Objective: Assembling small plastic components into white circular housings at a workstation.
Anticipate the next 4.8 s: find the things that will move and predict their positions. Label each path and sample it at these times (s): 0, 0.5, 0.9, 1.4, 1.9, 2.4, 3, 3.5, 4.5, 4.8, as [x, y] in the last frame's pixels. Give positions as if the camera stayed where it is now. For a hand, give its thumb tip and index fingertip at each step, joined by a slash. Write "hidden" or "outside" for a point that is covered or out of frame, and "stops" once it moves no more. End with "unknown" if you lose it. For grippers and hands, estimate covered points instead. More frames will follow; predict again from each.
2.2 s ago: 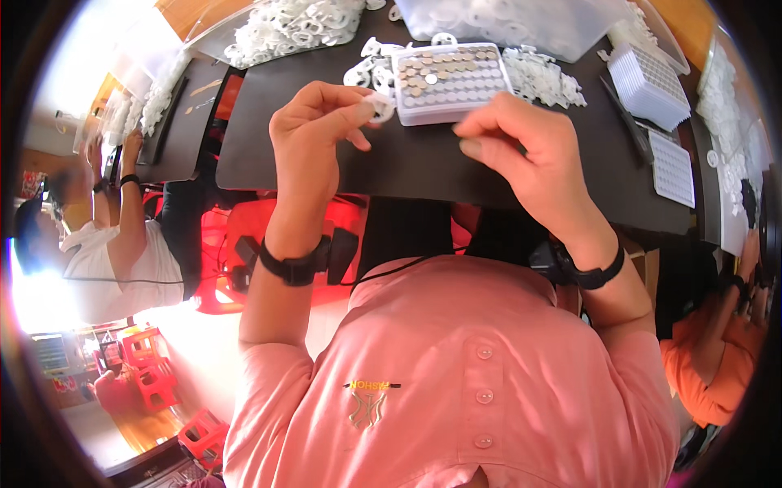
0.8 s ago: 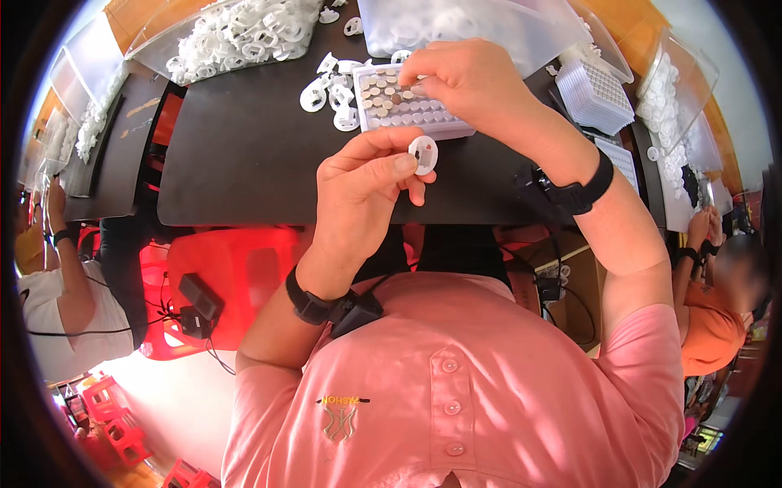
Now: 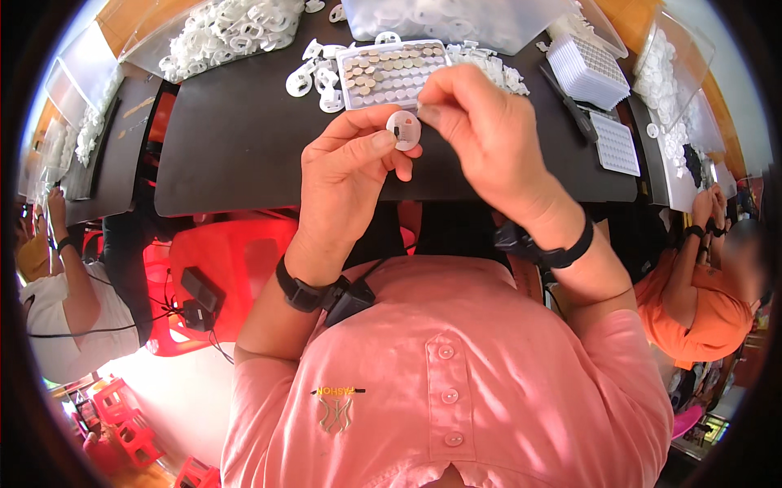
white round plastic housing: [403, 129] [414, 139] [419, 142] [429, 153] [422, 155] [414, 151] [403, 148] [370, 134] [405, 132] [423, 140]
silver button cell battery: hidden [417, 142] [425, 147] [427, 151] [428, 155] [418, 153] [393, 145] [374, 139] hidden hidden
silver button cell battery: hidden hidden hidden hidden hidden hidden hidden hidden [413, 129] [433, 139]
left hand: [381, 135]/[398, 111] [402, 143]/[410, 122] [403, 144]/[413, 124] [416, 155]/[424, 136] [415, 161]/[420, 139] [399, 155]/[407, 134] [387, 152]/[402, 132] [345, 133]/[366, 105] [383, 126]/[404, 107] [405, 134]/[422, 119]
right hand: [433, 109]/[434, 102] [429, 144]/[431, 135] [431, 158]/[432, 145] [449, 155]/[455, 156] [433, 162]/[441, 163] [429, 160]/[435, 159] [411, 146]/[426, 151] [394, 78]/[384, 74] [429, 125]/[436, 123] [438, 141]/[450, 146]

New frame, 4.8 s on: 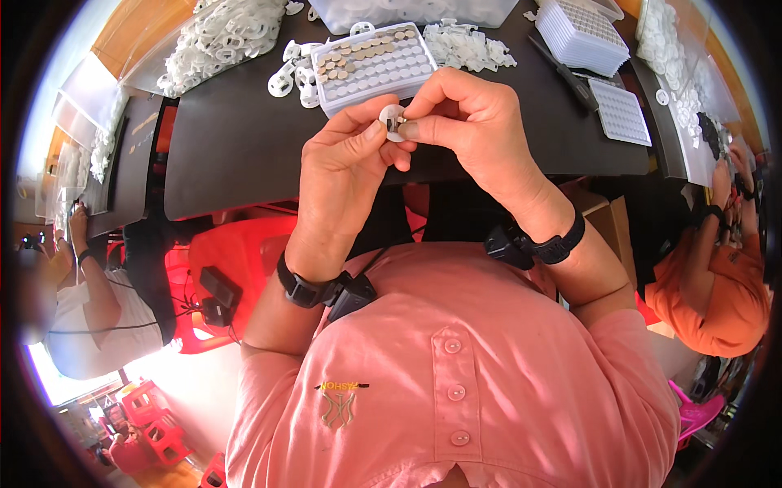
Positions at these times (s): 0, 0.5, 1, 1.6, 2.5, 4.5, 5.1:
white round plastic housing: [393, 123] [405, 126] [414, 125] [433, 122] [438, 128] [416, 116] [417, 117]
small white plastic cover: hidden hidden hidden hidden hidden [490, 149] [428, 113]
silver button cell battery: [401, 121] [409, 123] [417, 125] [437, 123] hidden [418, 118] hidden
left hand: [375, 119]/[394, 102] [391, 122]/[408, 106] [396, 121]/[417, 103] [414, 127]/[431, 99] [445, 140]/[447, 107] [388, 115]/[415, 91] [392, 118]/[414, 96]
right hand: [406, 123]/[419, 125] [414, 127]/[426, 123] [426, 123]/[431, 125] [448, 123]/[453, 119] [455, 138]/[452, 127] [490, 182]/[493, 155] [443, 106]/[446, 105]

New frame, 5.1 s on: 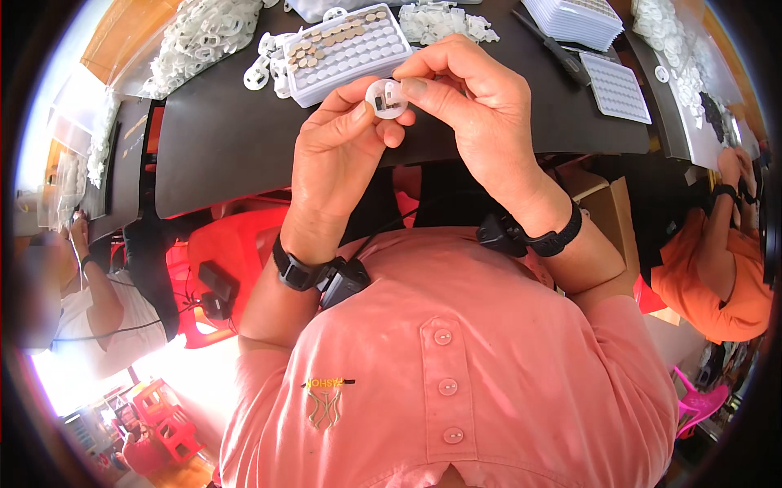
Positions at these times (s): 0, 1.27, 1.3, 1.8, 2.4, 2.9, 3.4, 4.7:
white round plastic housing: [386, 99] [386, 104] [385, 104] [403, 110] [330, 103] hidden hidden hidden
white round plastic housing: [255, 76] [255, 76] [255, 76] [255, 76] [255, 76] [259, 78] [263, 76] [356, 106]
left hand: [359, 102]/[383, 77] [363, 100]/[387, 85] [362, 100]/[387, 85] [380, 106]/[401, 92] [300, 95]/[323, 75] [254, 79]/[247, 78] [257, 76]/[253, 78] [347, 117]/[349, 83]
right hand: [409, 85]/[412, 83] [403, 97]/[411, 102] [403, 97]/[411, 102] [402, 98]/[402, 82] [328, 98]/[338, 84] outside [326, 87]/[328, 83] [369, 96]/[384, 112]

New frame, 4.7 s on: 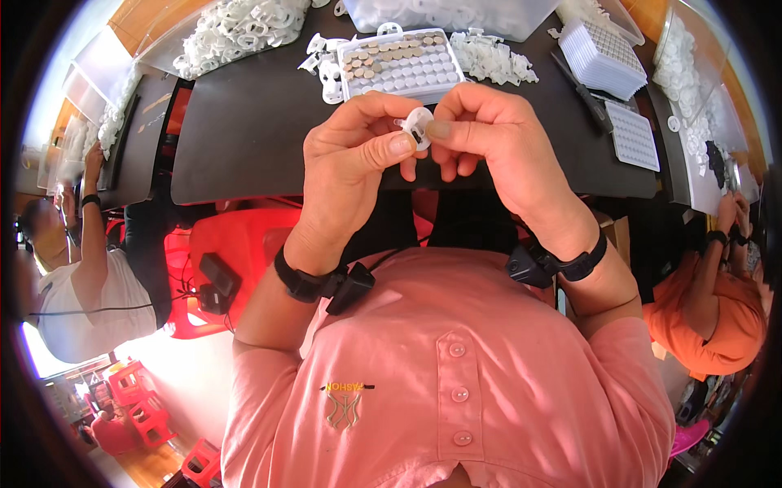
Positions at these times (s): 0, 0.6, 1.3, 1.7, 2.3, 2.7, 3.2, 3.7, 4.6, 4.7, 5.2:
white round plastic housing: [418, 128] [420, 116] [412, 116] [409, 110] [423, 109] [429, 123] [429, 128] [430, 130] [435, 133] [435, 132] [427, 131]
silver button cell battery: hidden hidden hidden hidden hidden [447, 123] [432, 128] [432, 130] [428, 130] stops
left hand: [412, 139]/[414, 105] [398, 119]/[414, 96] [385, 118]/[405, 99] [379, 111]/[401, 90] [398, 110]/[417, 94] [406, 124]/[424, 105] [411, 130]/[429, 112] [412, 129]/[427, 114] [418, 131]/[432, 117] [412, 125]/[434, 114] [404, 121]/[433, 116]
right hand: [433, 122]/[442, 138] [459, 41]/[460, 38] [457, 59]/[457, 58] [386, 199]/[387, 197] [396, 203]/[397, 197] [458, 127]/[456, 119] [449, 129]/[447, 125] [443, 131]/[446, 128] [451, 126]/[451, 124] [450, 119]/[453, 118] [441, 132]/[439, 123]

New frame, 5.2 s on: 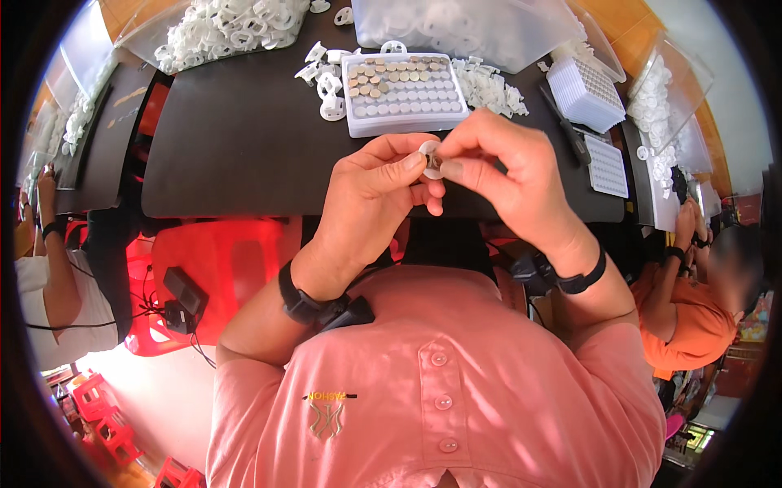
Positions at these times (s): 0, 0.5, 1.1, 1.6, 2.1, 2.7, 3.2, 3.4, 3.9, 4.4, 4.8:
silver button cell battery: hidden hidden [448, 117] [437, 163] [433, 160] [430, 156] [430, 155] [431, 155] [433, 162] hidden hidden
left hand: [413, 149]/[438, 145] [411, 159]/[432, 148] [410, 156]/[431, 145] [414, 152]/[430, 144] [415, 157]/[426, 144] [407, 148]/[422, 138] [403, 144]/[420, 137] [403, 149]/[421, 139] [412, 165]/[422, 144] [434, 174]/[438, 137] [440, 175]/[443, 140]
right hand: [451, 164]/[451, 155] [431, 72]/[426, 69] [461, 119]/[464, 107] [456, 169]/[457, 168] [449, 164]/[449, 166] [441, 154]/[447, 162] [432, 145]/[437, 149] [441, 153]/[447, 155] [442, 161]/[447, 159] [453, 160]/[453, 162] [450, 160]/[456, 157]

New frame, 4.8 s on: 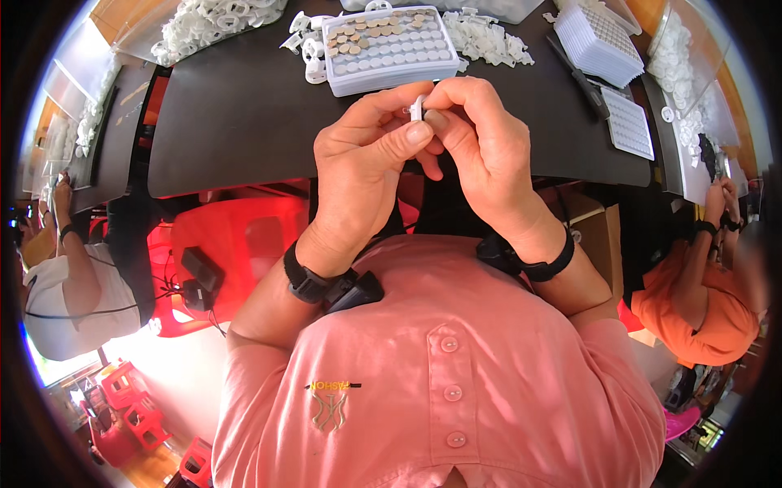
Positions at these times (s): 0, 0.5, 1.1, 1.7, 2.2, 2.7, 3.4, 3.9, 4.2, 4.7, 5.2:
white round plastic housing: [417, 112] [419, 111] [427, 127] [422, 121] [415, 116] [406, 113] [408, 110] [405, 107] [406, 107] [407, 115] [407, 118]
small white plastic cover: hidden hidden [460, 65] [460, 65] [504, 128] hidden hidden [414, 103] [410, 104] hidden hidden
left hand: [423, 124]/[427, 88] [418, 119]/[426, 88] [420, 131]/[431, 100] [408, 120]/[426, 96] [396, 118]/[421, 93] [377, 104]/[413, 89] [380, 99]/[408, 85] [377, 97]/[406, 89] [375, 95]/[405, 88] [380, 103]/[405, 93] [383, 103]/[408, 91]
right hand: [434, 108]/[439, 104] [437, 115]/[438, 111] [491, 69]/[483, 62] [518, 90]/[511, 78] [514, 127]/[510, 116] [493, 181]/[504, 162] [415, 99]/[419, 96] [426, 99]/[426, 100] [417, 100]/[429, 102] [430, 104]/[436, 103] [414, 113]/[417, 107]

